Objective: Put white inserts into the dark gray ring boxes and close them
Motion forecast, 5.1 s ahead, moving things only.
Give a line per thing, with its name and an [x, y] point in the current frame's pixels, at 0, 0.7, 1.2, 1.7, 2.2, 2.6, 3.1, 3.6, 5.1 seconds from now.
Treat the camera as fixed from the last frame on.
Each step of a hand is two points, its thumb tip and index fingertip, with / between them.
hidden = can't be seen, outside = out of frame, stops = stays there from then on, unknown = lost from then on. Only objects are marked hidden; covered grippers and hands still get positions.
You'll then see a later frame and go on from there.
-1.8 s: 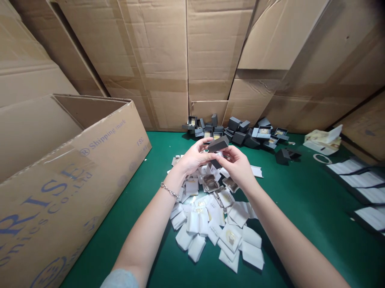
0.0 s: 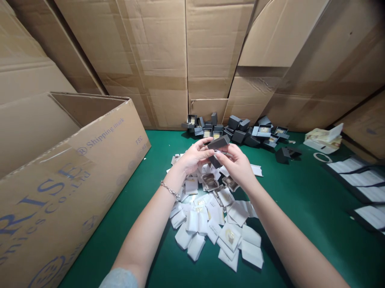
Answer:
dark gray ring box: [218, 150] [216, 149] [221, 150] [216, 149] [216, 148] [216, 146] [220, 149] [223, 147] [204, 140]
white ring cushion insert: [218, 154] [214, 158] [219, 159] [216, 157] [219, 154] [221, 156] [223, 158] [222, 156] [208, 147]
left hand: [216, 151]/[214, 139] [212, 147]/[211, 137] [218, 150]/[216, 139] [213, 144]/[213, 137] [214, 145]/[213, 147] [218, 149]/[218, 149] [216, 149]/[220, 145] [221, 147]/[225, 143] [207, 140]/[205, 136]
right hand: [215, 155]/[213, 150] [216, 158]/[210, 154] [216, 158]/[216, 159] [209, 167]/[210, 149] [225, 161]/[211, 150] [223, 161]/[212, 148] [226, 147]/[221, 143] [225, 146]/[223, 144] [229, 195]/[223, 196]

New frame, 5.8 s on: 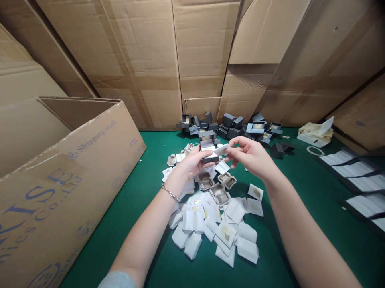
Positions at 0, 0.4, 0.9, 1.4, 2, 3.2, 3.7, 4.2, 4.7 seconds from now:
dark gray ring box: [208, 148] [209, 151] [211, 152] [215, 154] [216, 150] [227, 157] [312, 178] [341, 191] [339, 188]
white ring cushion insert: [211, 155] [210, 157] [212, 159] [216, 158] [217, 157] [225, 169] [309, 183] [338, 193] [338, 190]
dark gray ring box: [280, 150] [280, 150] [280, 150] [280, 150] [280, 150] [280, 150] [280, 150] [280, 150] [273, 146]
left hand: [214, 150]/[211, 147] [216, 151]/[215, 150] [217, 152]/[217, 151] [216, 150]/[219, 153] [217, 150]/[221, 152] [228, 158]/[232, 154] [216, 155]/[219, 149] [214, 165]/[215, 157] [206, 169]/[211, 164]
right hand: [224, 150]/[228, 152] [220, 152]/[225, 151] [226, 145]/[225, 140] [227, 146]/[226, 146] [224, 147]/[224, 141] [230, 148]/[224, 142] [314, 170]/[315, 168] [340, 167]/[354, 169] [272, 147]/[277, 146]

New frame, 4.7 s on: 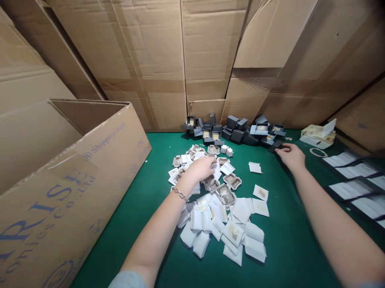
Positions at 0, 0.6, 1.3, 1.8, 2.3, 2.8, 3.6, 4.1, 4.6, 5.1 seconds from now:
dark gray ring box: [278, 147] [260, 144] [213, 140] [212, 142] [212, 142] [212, 142] [214, 145] [223, 152] [224, 151] [226, 151]
flat white lid insert: [227, 168] [227, 168] [227, 168] [227, 168] [227, 168] [227, 168] [234, 149] [222, 153] [219, 153] [219, 153]
left hand: [212, 170]/[217, 164] [209, 166]/[215, 167] [211, 145]/[209, 139] [208, 143]/[206, 143] [207, 143]/[207, 144] [206, 143]/[206, 143] [207, 146]/[212, 144] [211, 142]/[224, 147] [213, 141]/[225, 147] [223, 159]/[222, 147]
right hand: [276, 148]/[281, 147] [259, 144]/[260, 147] [216, 154]/[208, 153] [185, 272]/[184, 230] [197, 254]/[181, 239] [235, 165]/[237, 170] [238, 150]/[236, 154] [228, 154]/[224, 156] [226, 155]/[221, 156] [226, 154]/[220, 153]

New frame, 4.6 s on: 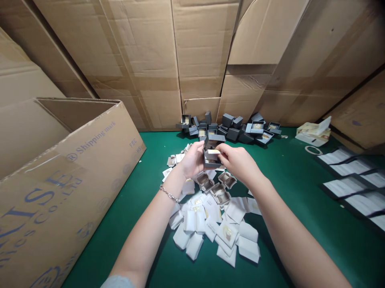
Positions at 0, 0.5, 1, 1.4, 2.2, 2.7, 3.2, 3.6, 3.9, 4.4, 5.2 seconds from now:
dark gray ring box: [212, 151] [215, 151] [213, 151] [210, 150] [212, 152] [214, 153] [217, 155] [217, 157] [217, 153] [201, 143] [203, 145]
flat white lid insert: [213, 153] [213, 152] [211, 152] [209, 150] [211, 151] hidden hidden hidden hidden [200, 138] [202, 141]
left hand: [207, 141]/[219, 146] [217, 159]/[216, 146] [214, 158]/[216, 145] [213, 159]/[214, 150] [213, 158]/[215, 145] [219, 163]/[220, 153] [219, 166]/[221, 153] [217, 164]/[221, 150] [222, 158]/[221, 150] [204, 144]/[204, 141] [205, 145]/[204, 143]
right hand: [220, 154]/[216, 155] [221, 154]/[215, 153] [218, 155]/[215, 156] [215, 154]/[216, 154] [213, 153]/[210, 147] [210, 151]/[211, 152] [212, 152]/[210, 155] [213, 153]/[210, 153] [214, 150]/[211, 149] [220, 155]/[220, 151] [219, 160]/[217, 164]

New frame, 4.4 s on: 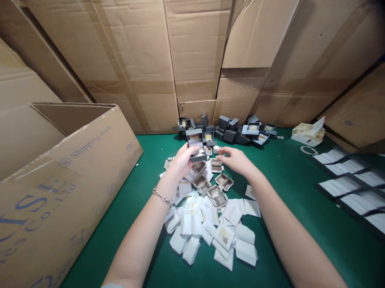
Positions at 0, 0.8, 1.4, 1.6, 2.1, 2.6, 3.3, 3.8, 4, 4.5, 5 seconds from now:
dark gray ring box: [196, 146] [199, 147] [199, 150] [201, 152] [199, 150] [200, 149] [208, 156] [221, 174] [222, 173] [225, 160] [209, 144]
flat white lid insert: [195, 141] [197, 143] [199, 145] [200, 147] [198, 145] [196, 143] [207, 150] hidden hidden hidden hidden
white ring cushion insert: [217, 166] [216, 166] [219, 147] [219, 147] [214, 147] [210, 147] [221, 146] [222, 136] [222, 138] [233, 136] [231, 137]
left hand: [199, 147]/[200, 143] [201, 147]/[200, 146] [207, 150]/[209, 148] [210, 154]/[210, 149] [209, 152]/[208, 148] [206, 149]/[208, 147] [218, 160]/[218, 155] [230, 172]/[228, 163] [227, 165]/[219, 152] [233, 174]/[222, 152] [208, 144]/[209, 143]
right hand: [216, 157]/[216, 153] [216, 162]/[214, 166] [221, 144]/[218, 149] [219, 147]/[216, 150] [222, 143]/[219, 141] [212, 155]/[211, 142] [215, 151]/[221, 138] [217, 144]/[225, 126] [217, 144]/[224, 130] [230, 138]/[236, 133] [231, 137]/[230, 139]

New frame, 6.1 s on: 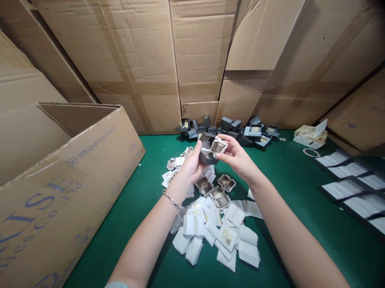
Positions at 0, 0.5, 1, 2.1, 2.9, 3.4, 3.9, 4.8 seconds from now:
white ring cushion insert: [219, 146] [216, 149] [223, 149] [214, 155] stops
left hand: [201, 139]/[210, 142] [206, 140]/[210, 145] [210, 142]/[210, 143] [207, 141]/[207, 148] [209, 143]/[210, 143] [208, 144]/[209, 144] [204, 141]/[206, 148] [210, 143]/[212, 142]
right hand: [216, 154]/[217, 137] [212, 155]/[212, 142] [213, 151]/[218, 147] [210, 157]/[206, 153] [215, 158]/[210, 155] [214, 158]/[208, 154] [211, 157]/[204, 154] [213, 156]/[209, 152]

